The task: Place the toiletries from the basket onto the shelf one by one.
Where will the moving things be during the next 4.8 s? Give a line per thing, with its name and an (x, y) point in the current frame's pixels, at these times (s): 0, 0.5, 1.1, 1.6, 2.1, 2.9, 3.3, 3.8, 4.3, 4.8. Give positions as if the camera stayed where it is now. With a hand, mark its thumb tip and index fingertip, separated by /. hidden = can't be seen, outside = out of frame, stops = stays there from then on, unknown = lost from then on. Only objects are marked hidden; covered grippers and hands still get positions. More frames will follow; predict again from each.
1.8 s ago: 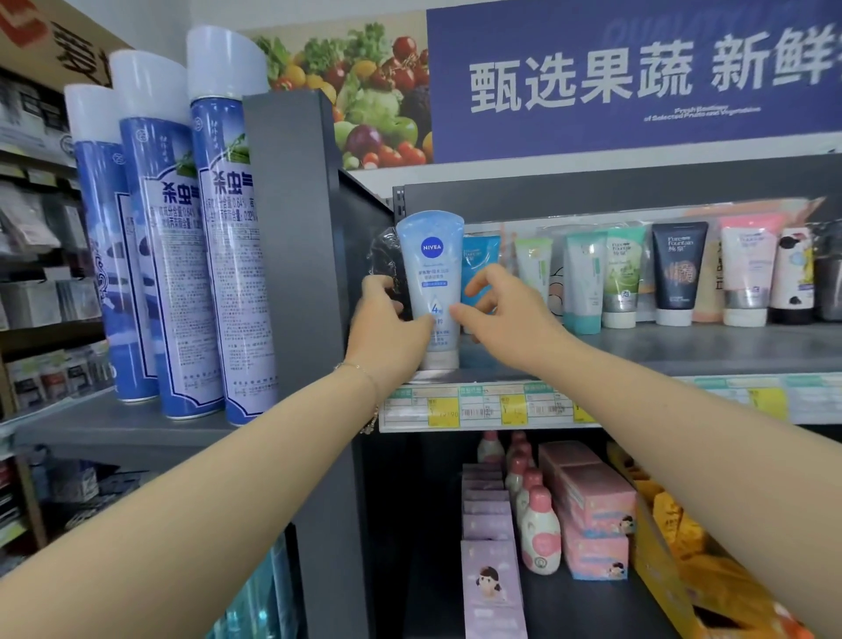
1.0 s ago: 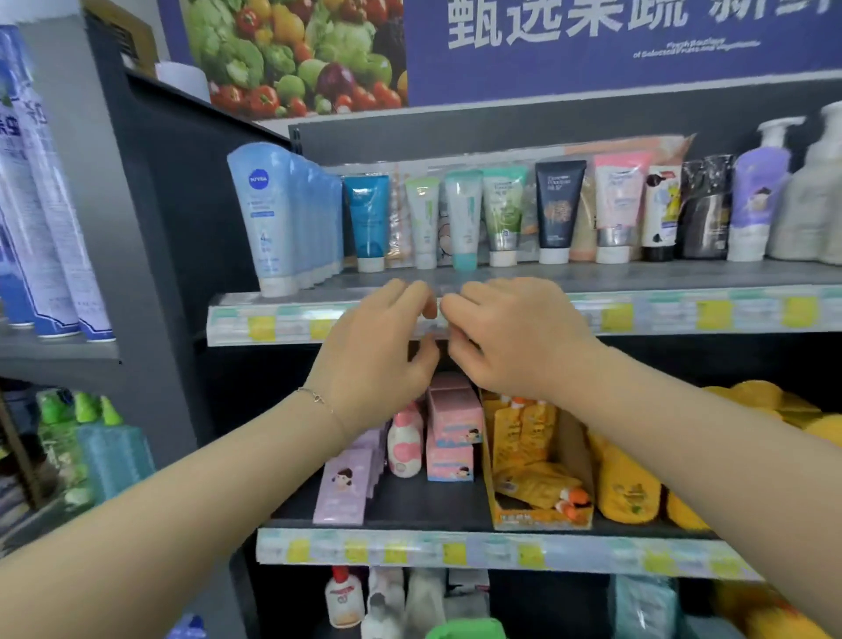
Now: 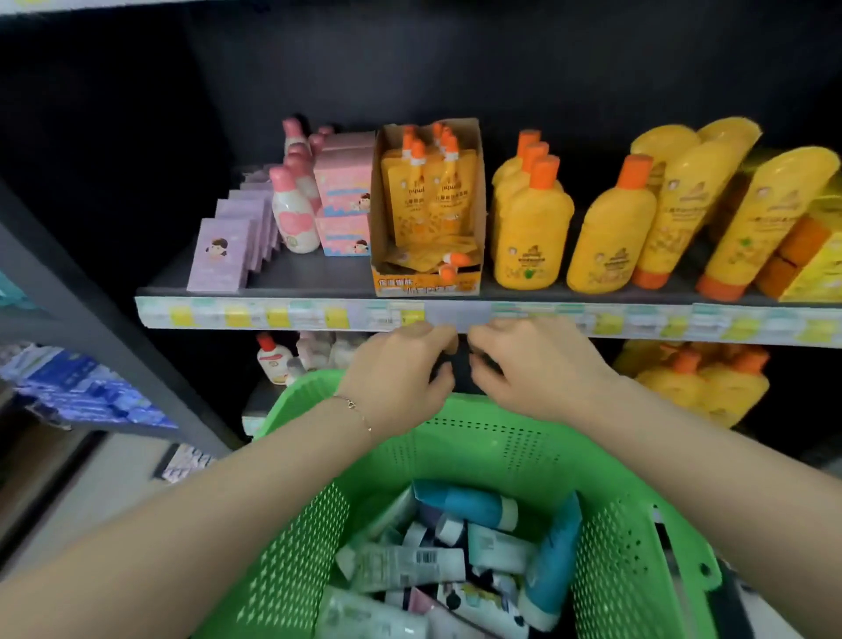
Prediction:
teal blue tube with white cap: (467, 503) (467, 503) (467, 503) (467, 493) (443, 487) (416, 338) (372, 186) outside outside outside
left hand: (451, 358)/(452, 345) (448, 451)/(445, 446) (424, 486)/(422, 508) (450, 495)/(438, 497) (426, 465)/(420, 461) (429, 393)/(412, 316) (386, 251)/(369, 185) (313, 67)/outside outside outside
right hand: (467, 350)/(479, 350) (471, 444)/(476, 438) (463, 461)/(470, 449) (466, 448)/(470, 439) (466, 473)/(464, 433) (409, 371)/(403, 313) (386, 236)/(374, 164) (311, 48)/outside outside outside

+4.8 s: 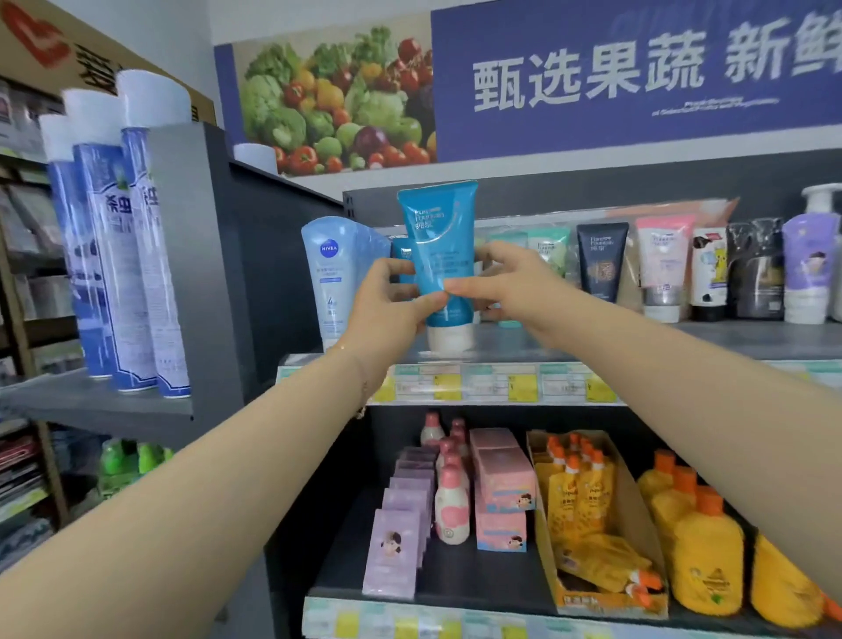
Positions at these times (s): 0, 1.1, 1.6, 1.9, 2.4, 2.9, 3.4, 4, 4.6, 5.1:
teal blue tube with white cap: (443, 261) (417, 252) (412, 257) (408, 260) (409, 276) stops
left hand: (444, 295)/(421, 273) (424, 263)/(427, 263) unknown
right hand: (442, 284)/(449, 260) (432, 278)/(435, 273) unknown

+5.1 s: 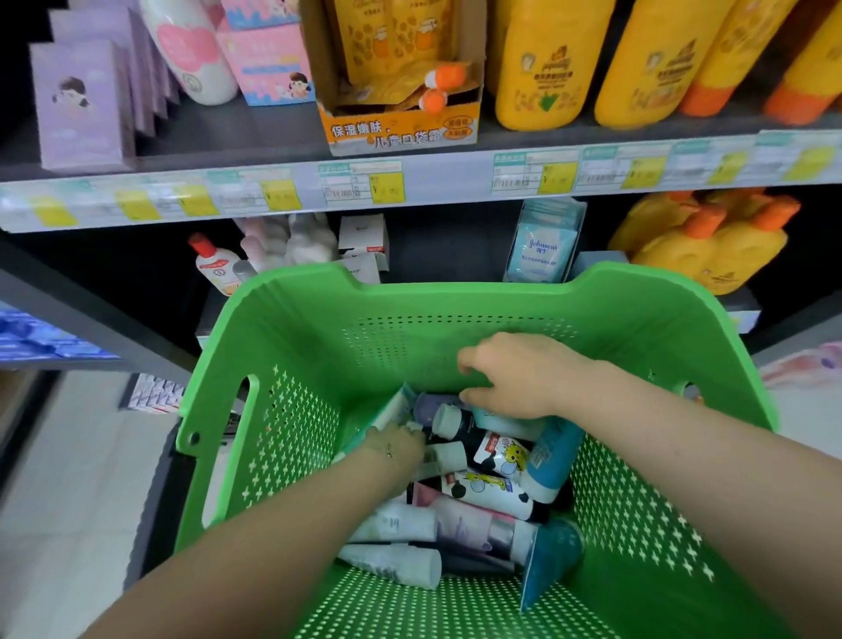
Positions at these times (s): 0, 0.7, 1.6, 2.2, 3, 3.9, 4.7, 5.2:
white and pale green tube: (428, 462) (448, 445) (451, 370) (435, 286) hidden hidden hidden hidden
left hand: (392, 465)/(406, 436) (426, 429)/(422, 427) (415, 296)/(426, 332) (436, 307)/(429, 268) outside unknown
right hand: (458, 387)/(464, 365) (468, 385)/(469, 363) (455, 392)/(453, 346) (417, 314)/(407, 225) outside unknown

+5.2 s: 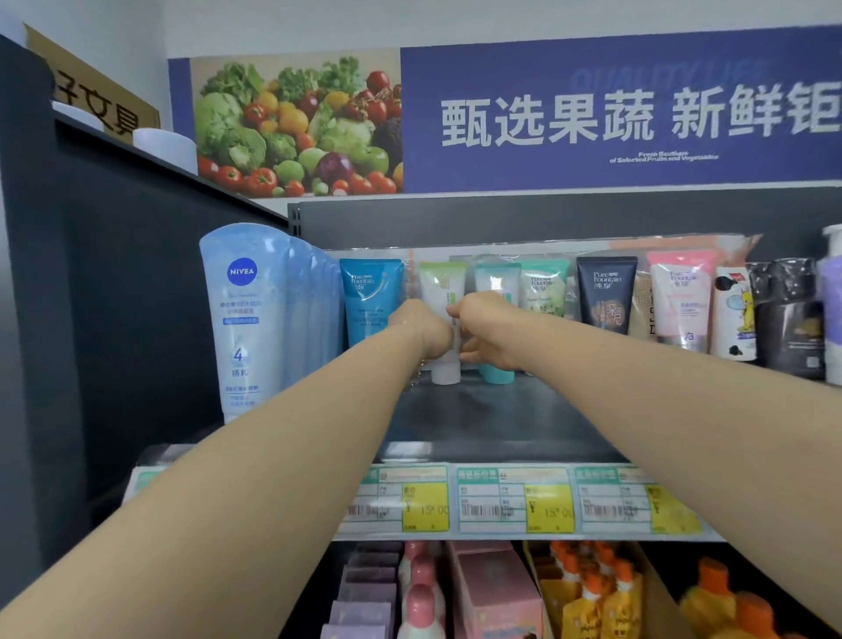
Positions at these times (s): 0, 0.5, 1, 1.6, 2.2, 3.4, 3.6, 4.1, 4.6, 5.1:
left hand: (433, 333)/(433, 335) (434, 339)/(440, 340) (436, 346)/(436, 338) (430, 332)/(429, 339) (501, 357)/(489, 356) outside outside outside unknown
right hand: (453, 312)/(449, 315) (446, 313)/(444, 318) (441, 313)/(440, 315) (454, 308)/(455, 315) (549, 372)/(546, 375) outside outside outside outside outside

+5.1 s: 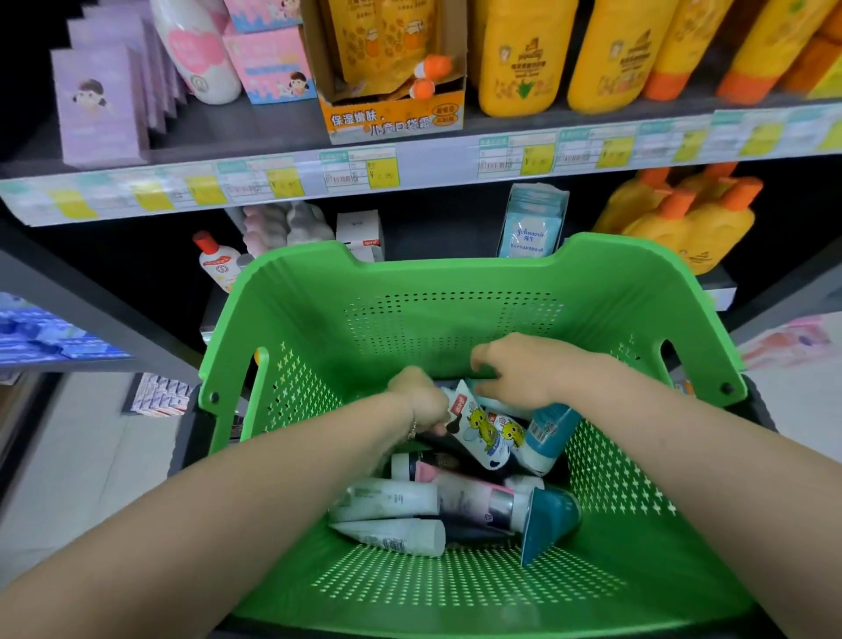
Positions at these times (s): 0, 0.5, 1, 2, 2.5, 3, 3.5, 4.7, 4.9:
cow-print cartoon tube with black cap: (476, 428) (458, 345) (421, 221) outside hidden hidden hidden outside outside
left hand: (442, 417)/(439, 410) (419, 314)/(430, 318) (429, 274)/(405, 201) outside unknown
right hand: (476, 382)/(476, 366) (456, 377)/(458, 331) (408, 253)/(414, 191) unknown

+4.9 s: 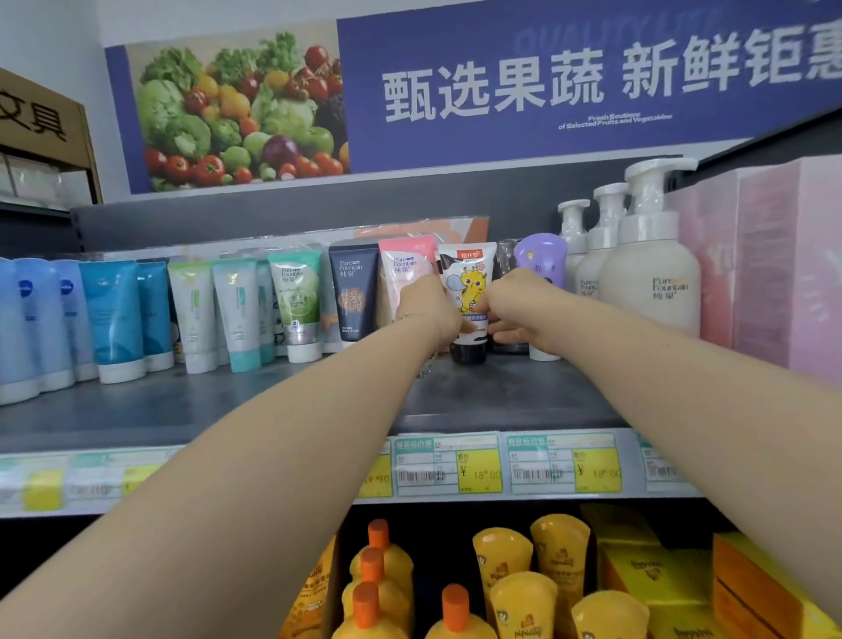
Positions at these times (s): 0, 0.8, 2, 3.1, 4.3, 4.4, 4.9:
left hand: (478, 326)/(452, 303) (471, 321)/(442, 303) (304, 412)/(286, 398) outside unknown
right hand: (482, 305)/(475, 299) (480, 315)/(488, 317) (274, 431)/(274, 391) outside outside outside outside

